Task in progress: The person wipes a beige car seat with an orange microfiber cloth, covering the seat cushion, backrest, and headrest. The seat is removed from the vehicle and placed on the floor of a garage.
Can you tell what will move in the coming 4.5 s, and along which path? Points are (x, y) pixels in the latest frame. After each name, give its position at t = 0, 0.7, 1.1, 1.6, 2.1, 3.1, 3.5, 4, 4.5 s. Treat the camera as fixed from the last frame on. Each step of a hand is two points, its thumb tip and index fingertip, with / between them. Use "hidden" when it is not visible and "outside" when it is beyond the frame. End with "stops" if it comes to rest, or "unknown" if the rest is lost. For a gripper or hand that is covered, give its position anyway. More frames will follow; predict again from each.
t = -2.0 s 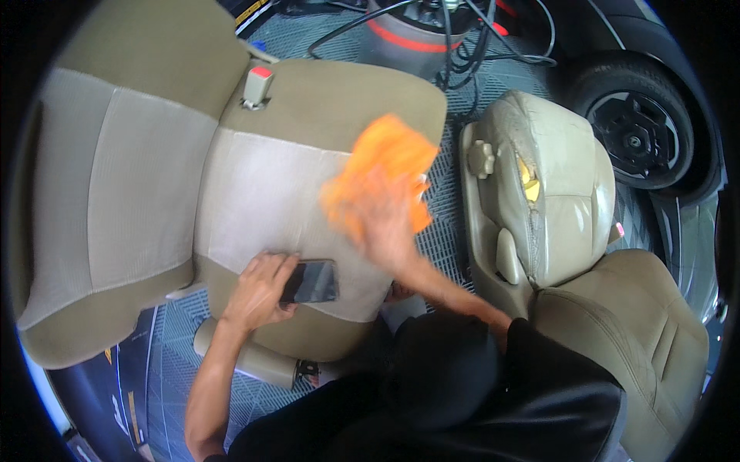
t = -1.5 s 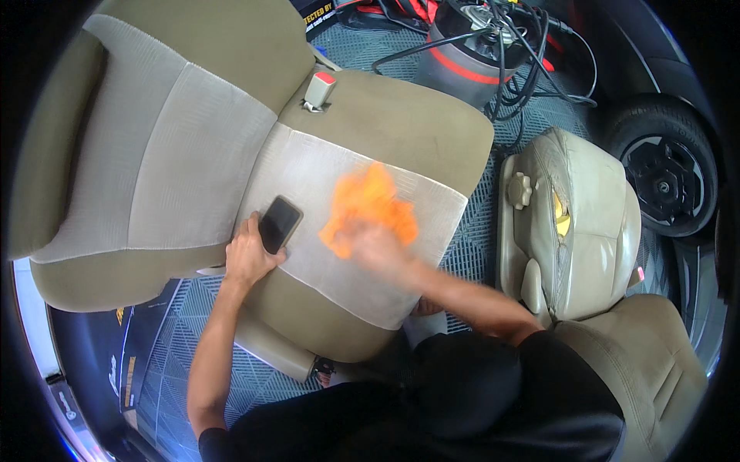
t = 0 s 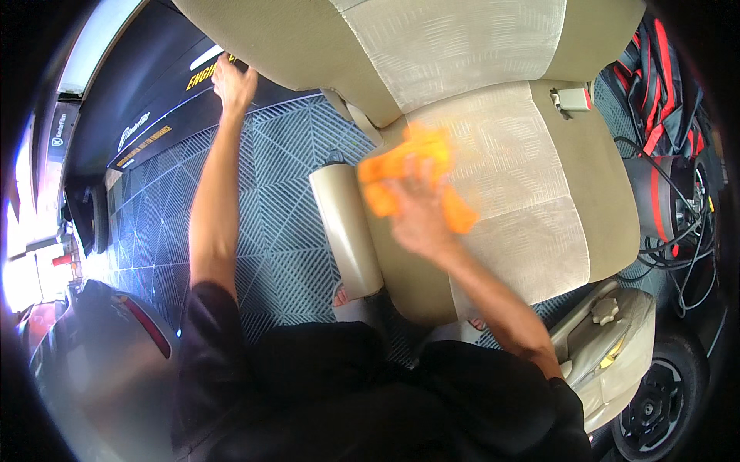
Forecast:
orange microfiber cloth: (413, 173) (393, 205) (410, 171) (597, 215) (568, 239) (586, 268) (614, 213) (579, 127) (582, 122)
left hand: (269, 57)/(242, 49) (347, 195)/(314, 168) (343, 187)/(314, 162) (329, 186)/(308, 162) (327, 186)/(308, 158) (321, 184)/(304, 160) (323, 186)/(304, 161) (340, 194)/(311, 166) (338, 193)/(308, 166)
right hand: (415, 206)/(409, 175) (400, 227)/(388, 212) (398, 218)/(390, 187) (570, 258)/(577, 236) (526, 289)/(531, 267) (604, 283)/(616, 268) (625, 234)/(620, 186) (601, 128)/(607, 123) (578, 146)/(581, 125)

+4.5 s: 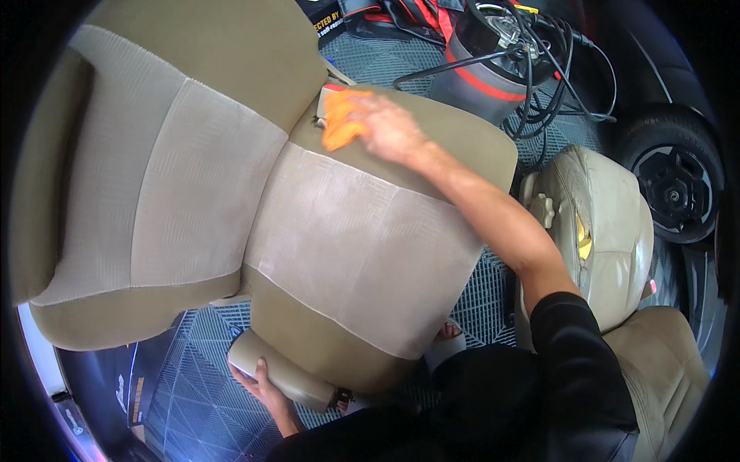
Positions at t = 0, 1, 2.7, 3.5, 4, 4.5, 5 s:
orange microfiber cloth: (343, 118) (348, 101) (272, 275) (278, 243) (333, 347) (360, 371) (327, 335)
left hand: (258, 362)/(230, 358) (257, 361)/(232, 356) (255, 360)/(237, 353) (240, 360)/(232, 347) stops
right hand: (362, 138)/(345, 121) (368, 105)/(357, 90) (281, 298)/(265, 279) (268, 281)/(264, 259) (325, 343)/(314, 320) (382, 386)/(375, 376) (336, 371)/(319, 358)

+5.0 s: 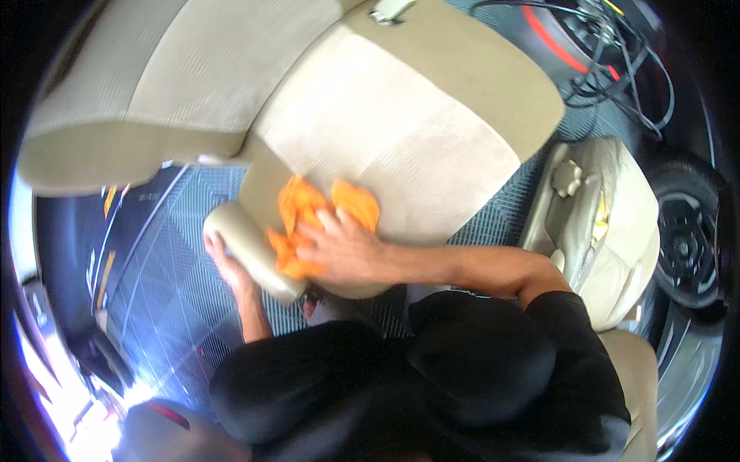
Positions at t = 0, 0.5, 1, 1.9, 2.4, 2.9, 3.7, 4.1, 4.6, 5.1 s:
orange microfiber cloth: (318, 222) (441, 142) (482, 140) (346, 179) (410, 93) hidden hidden hidden hidden hidden
two-tone beige fabric car seat: (298, 87) (298, 87) (298, 87) (298, 87) (298, 87) (298, 87) (273, 60) (260, 49) (253, 62) (271, 78)
left hand: (214, 237)/(212, 224) (217, 235)/(208, 229) (216, 233)/(206, 226) (149, 217)/(127, 218) unknown
right hand: (315, 266)/(301, 245) (428, 168)/(433, 150) (458, 177)/(465, 159) (347, 166)/(337, 160) (404, 55)/(410, 49) unknown

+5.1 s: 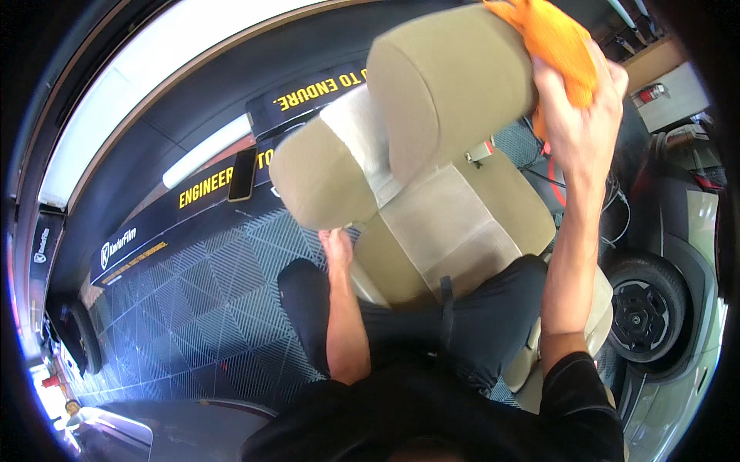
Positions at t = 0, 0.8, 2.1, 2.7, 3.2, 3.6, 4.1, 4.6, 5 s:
orange microfiber cloth: (555, 49) (590, 303) (494, 155) (528, 174) (541, 226) (434, 277) (397, 223) (385, 170) (505, 116)
two-tone beige fabric car seat: (410, 179) (465, 234) (466, 218) stops
left hand: (338, 221)/(337, 216) (340, 249)/(341, 232) (375, 213)/(342, 203) (371, 208)/(340, 200) (371, 203)/(337, 196) (368, 205)/(337, 199) (368, 212)/(341, 203) (377, 216)/(351, 208) (384, 212)/(358, 203)
right hand: (542, 67)/(560, 37) (577, 311)/(583, 302) (499, 169)/(498, 157) (523, 196)/(522, 184) (543, 238)/(549, 222) (448, 286)/(449, 269) (414, 230)/(412, 222) (358, 185)/(363, 184) (467, 108)/(475, 109)

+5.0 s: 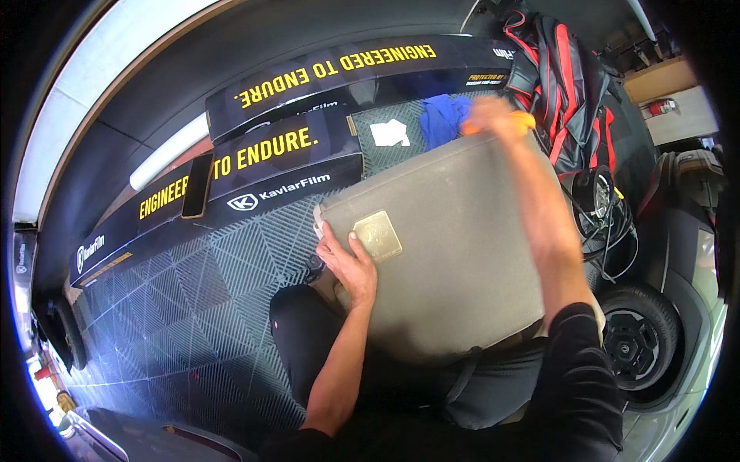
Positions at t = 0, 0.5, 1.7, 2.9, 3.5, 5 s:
orange microfiber cloth: (509, 121) (451, 128) (310, 291) (320, 214) (322, 218) (543, 204)
left hand: (352, 236)/(321, 225) (352, 236)/(321, 225) (345, 319)/(334, 292) (311, 193)/(307, 188) (316, 211)/(305, 209) (395, 249)/(364, 204)
right hand: (464, 108)/(473, 110) (448, 132)/(452, 128) (417, 206)/(422, 186) (408, 213)/(413, 193) (406, 212)/(415, 193) (533, 215)/(540, 203)

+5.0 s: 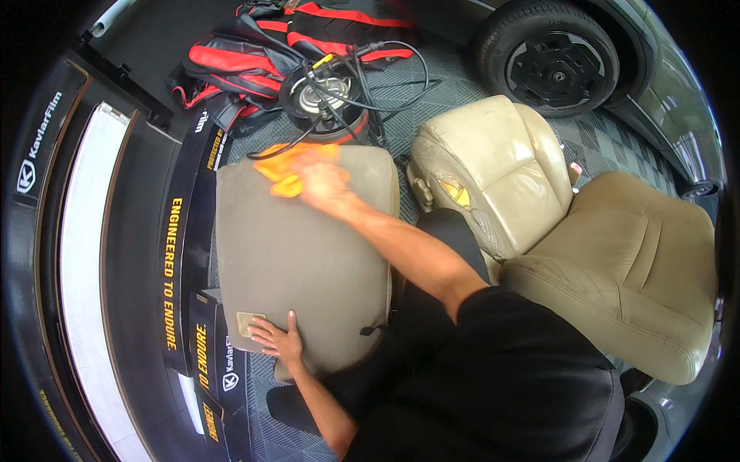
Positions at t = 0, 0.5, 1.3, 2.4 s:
orange microfiber cloth: (294, 165) (354, 208) (330, 288) (329, 279)
left hand: (293, 312)/(252, 319) (274, 319)/(245, 324) (288, 306)/(254, 307) (305, 302)/(288, 288)
right hand: (300, 181)/(292, 168) (349, 223)/(351, 220) (310, 307)/(300, 307) (325, 239)/(309, 258)

